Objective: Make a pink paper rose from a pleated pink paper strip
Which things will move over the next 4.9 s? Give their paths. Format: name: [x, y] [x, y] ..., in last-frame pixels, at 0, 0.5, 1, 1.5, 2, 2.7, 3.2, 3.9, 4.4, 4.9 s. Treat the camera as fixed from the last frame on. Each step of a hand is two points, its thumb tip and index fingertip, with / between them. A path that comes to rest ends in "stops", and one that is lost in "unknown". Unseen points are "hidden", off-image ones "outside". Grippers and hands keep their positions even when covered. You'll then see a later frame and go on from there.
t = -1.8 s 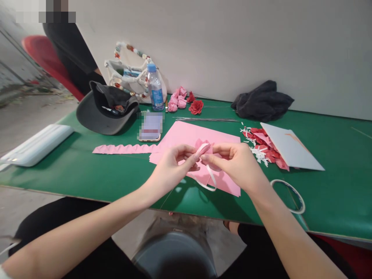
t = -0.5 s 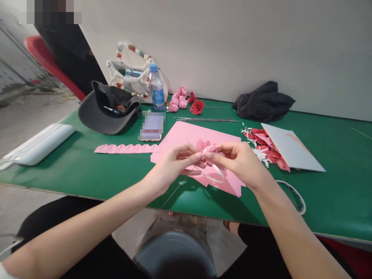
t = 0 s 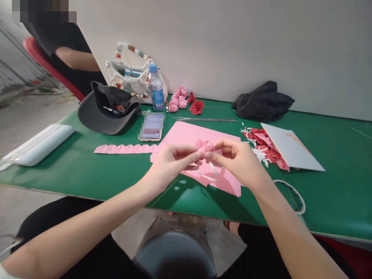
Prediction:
left hand: [207, 153]/[208, 157] [209, 152]/[209, 154] [210, 151]/[210, 152] [207, 156]/[204, 156] [207, 157]/[201, 161] [209, 155]/[212, 156] [209, 155]/[211, 157] [206, 148]/[205, 155] [205, 148]/[203, 154] [210, 153]/[210, 153]
right hand: [202, 156]/[206, 155] [204, 155]/[205, 152] [203, 154]/[203, 152] [202, 156]/[203, 153] [201, 158]/[203, 155] [206, 155]/[203, 146] [205, 156]/[200, 144] [205, 150]/[213, 155] [213, 157]/[222, 155] [203, 155]/[202, 157]

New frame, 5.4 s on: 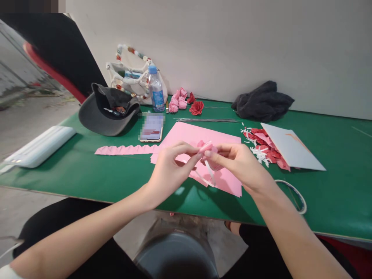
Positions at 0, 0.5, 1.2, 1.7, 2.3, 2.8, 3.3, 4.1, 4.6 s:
pleated pink paper strip rolled into a rose on a wire stem: [206, 148] [208, 148] [208, 148] [207, 148] [204, 145] [200, 141] [208, 146] [207, 147] [208, 150]
left hand: [206, 155]/[205, 159] [208, 157]/[209, 156] [207, 152]/[208, 155] [206, 151]/[206, 151] [203, 149]/[202, 146] [198, 145]/[197, 142] [206, 152]/[204, 149] [208, 154]/[200, 151] [208, 159]/[197, 156]
right hand: [203, 154]/[201, 157] [202, 152]/[204, 158] [203, 155]/[206, 158] [206, 149]/[201, 149] [208, 148]/[211, 144] [214, 161]/[223, 166] [207, 153]/[206, 147] [205, 152]/[202, 150] [203, 155]/[203, 154]

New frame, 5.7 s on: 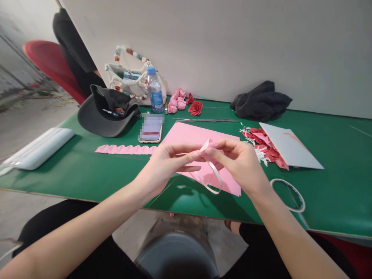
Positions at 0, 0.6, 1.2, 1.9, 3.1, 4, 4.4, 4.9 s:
left hand: [206, 152]/[210, 148] [201, 149]/[204, 143] [206, 156]/[204, 150] [207, 155]/[207, 153] [201, 148]/[202, 142] [205, 152]/[196, 146] [203, 154]/[202, 146] [204, 153]/[200, 149]
right hand: [203, 153]/[207, 152] [203, 154]/[200, 142] [202, 158]/[197, 145] [203, 152]/[202, 152] [199, 159]/[206, 164] [203, 155]/[201, 151] [200, 157]/[200, 150] [200, 157]/[201, 151]

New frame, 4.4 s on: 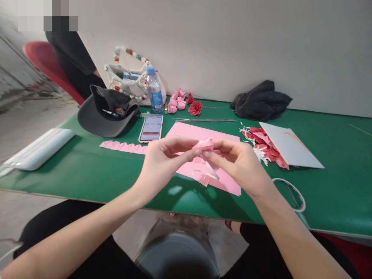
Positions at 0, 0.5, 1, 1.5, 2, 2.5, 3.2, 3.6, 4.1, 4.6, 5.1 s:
left hand: [203, 154]/[202, 146] [204, 153]/[200, 149] [201, 147]/[204, 144] [203, 153]/[198, 149] [205, 158]/[200, 154] [202, 150]/[202, 145] [201, 148]/[201, 143] [201, 152]/[200, 146] [203, 155]/[204, 150] [204, 155]/[203, 152] [206, 156]/[206, 140]

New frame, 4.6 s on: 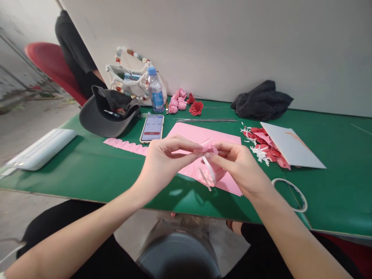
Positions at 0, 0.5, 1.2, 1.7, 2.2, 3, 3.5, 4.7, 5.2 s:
pleated pink paper strip rolled into a rose on a wire stem: [209, 147] [211, 146] [204, 141] [203, 137] [207, 144] [208, 150] stops
left hand: [206, 155]/[204, 152] [208, 156]/[207, 140] [204, 141]/[209, 139] [201, 138]/[204, 134] [206, 149]/[208, 139] [207, 159]/[205, 149] [206, 153]/[207, 147] [207, 156]/[204, 149] [207, 161]/[204, 156]
right hand: [203, 154]/[202, 154] [204, 151]/[202, 152] [201, 160]/[207, 165] [229, 159]/[224, 152] [202, 156]/[199, 151] [200, 157]/[200, 154] [200, 158]/[204, 152] [203, 156]/[203, 154] [203, 154]/[203, 158]

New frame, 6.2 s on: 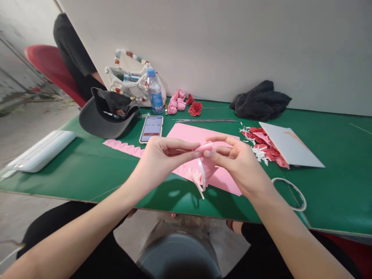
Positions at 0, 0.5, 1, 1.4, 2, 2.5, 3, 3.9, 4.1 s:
pleated pink paper strip rolled into a rose on a wire stem: [206, 148] [208, 148] [202, 143] [198, 136] [204, 148] [206, 148] stops
left hand: [204, 158]/[204, 146] [205, 156]/[206, 145] [203, 148]/[208, 141] [196, 140]/[201, 133] [204, 153]/[208, 141] [203, 154]/[205, 144] [203, 157]/[211, 153] [202, 152]/[203, 142] [200, 154]/[206, 145]
right hand: [204, 152]/[206, 141] [203, 153]/[206, 148] [208, 149]/[215, 151] [211, 169]/[220, 176] [200, 156]/[198, 153] [200, 155]/[199, 152] [201, 149]/[201, 155] [198, 154]/[197, 152] [199, 153]/[199, 156]

